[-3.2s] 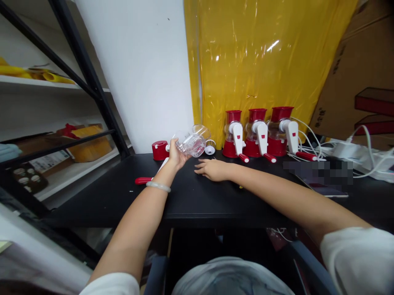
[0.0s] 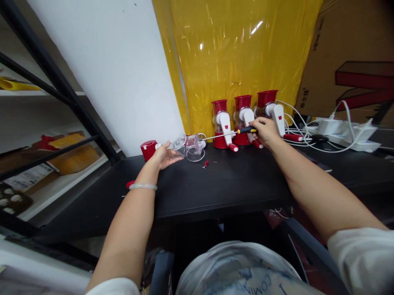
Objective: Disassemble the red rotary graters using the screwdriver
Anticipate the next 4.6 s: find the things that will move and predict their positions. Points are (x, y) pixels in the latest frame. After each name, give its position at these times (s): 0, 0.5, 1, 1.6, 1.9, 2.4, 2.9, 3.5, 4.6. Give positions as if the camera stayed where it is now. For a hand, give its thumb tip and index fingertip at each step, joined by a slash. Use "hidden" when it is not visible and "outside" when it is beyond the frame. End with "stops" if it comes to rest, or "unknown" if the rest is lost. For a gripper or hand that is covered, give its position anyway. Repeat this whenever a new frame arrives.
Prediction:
clear plastic grater housing: (189, 147) (190, 152) (190, 155) (193, 154) (193, 155) (194, 154) (190, 147) (189, 147) (193, 156)
left hand: (170, 142)/(177, 147) (171, 145)/(176, 154) (174, 149)/(168, 154) (191, 149)/(189, 140) (190, 148)/(188, 142) (187, 149)/(188, 145) (188, 148)/(185, 135) (187, 149)/(183, 135) (188, 147)/(186, 145)
right hand: (248, 123)/(253, 126) (246, 125)/(250, 127) (244, 126)/(248, 129) (244, 126)/(250, 127) (244, 126)/(249, 127) (242, 125)/(248, 128) (242, 122)/(249, 125) (244, 120)/(249, 127) (243, 122)/(244, 132)

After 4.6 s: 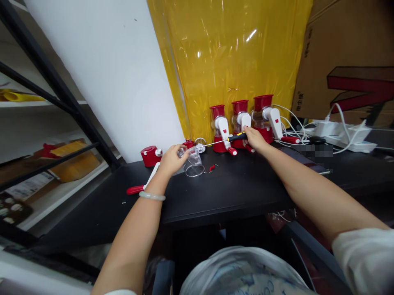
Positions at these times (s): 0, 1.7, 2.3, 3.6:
right hand: (241, 126)/(242, 135) (242, 126)/(244, 136) (243, 128)/(244, 133) (248, 121)/(249, 130)

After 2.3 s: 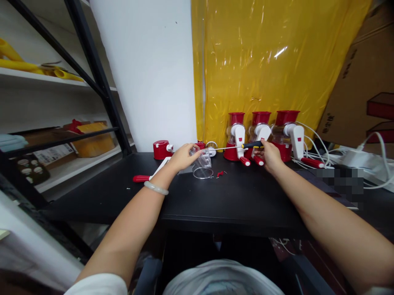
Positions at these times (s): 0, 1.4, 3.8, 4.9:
right hand: (260, 138)/(261, 144) (268, 133)/(267, 142) (268, 135)/(265, 141) (263, 134)/(265, 138)

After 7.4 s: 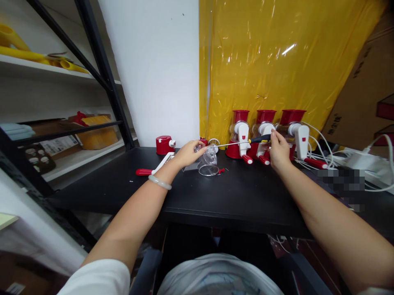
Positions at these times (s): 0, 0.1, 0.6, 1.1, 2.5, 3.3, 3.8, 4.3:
left hand: (206, 148)/(205, 147) (206, 148)/(205, 147) (207, 147)/(206, 147) (213, 148)/(211, 146) (214, 150)/(212, 146) (210, 150)/(209, 146) stops
right hand: (271, 133)/(270, 130) (269, 133)/(270, 130) (273, 132)/(275, 132) (281, 134)/(278, 133) unknown

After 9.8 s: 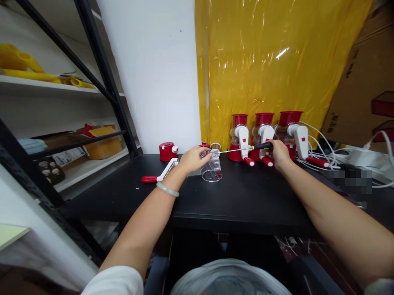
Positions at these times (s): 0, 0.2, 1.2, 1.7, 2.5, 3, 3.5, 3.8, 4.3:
left hand: (212, 155)/(211, 151) (212, 154)/(211, 151) (211, 154)/(210, 151) (211, 155)/(210, 151) (211, 155)/(210, 152) (211, 155)/(210, 152) (212, 154)/(210, 150) (215, 160)/(203, 150) (216, 161)/(204, 162)

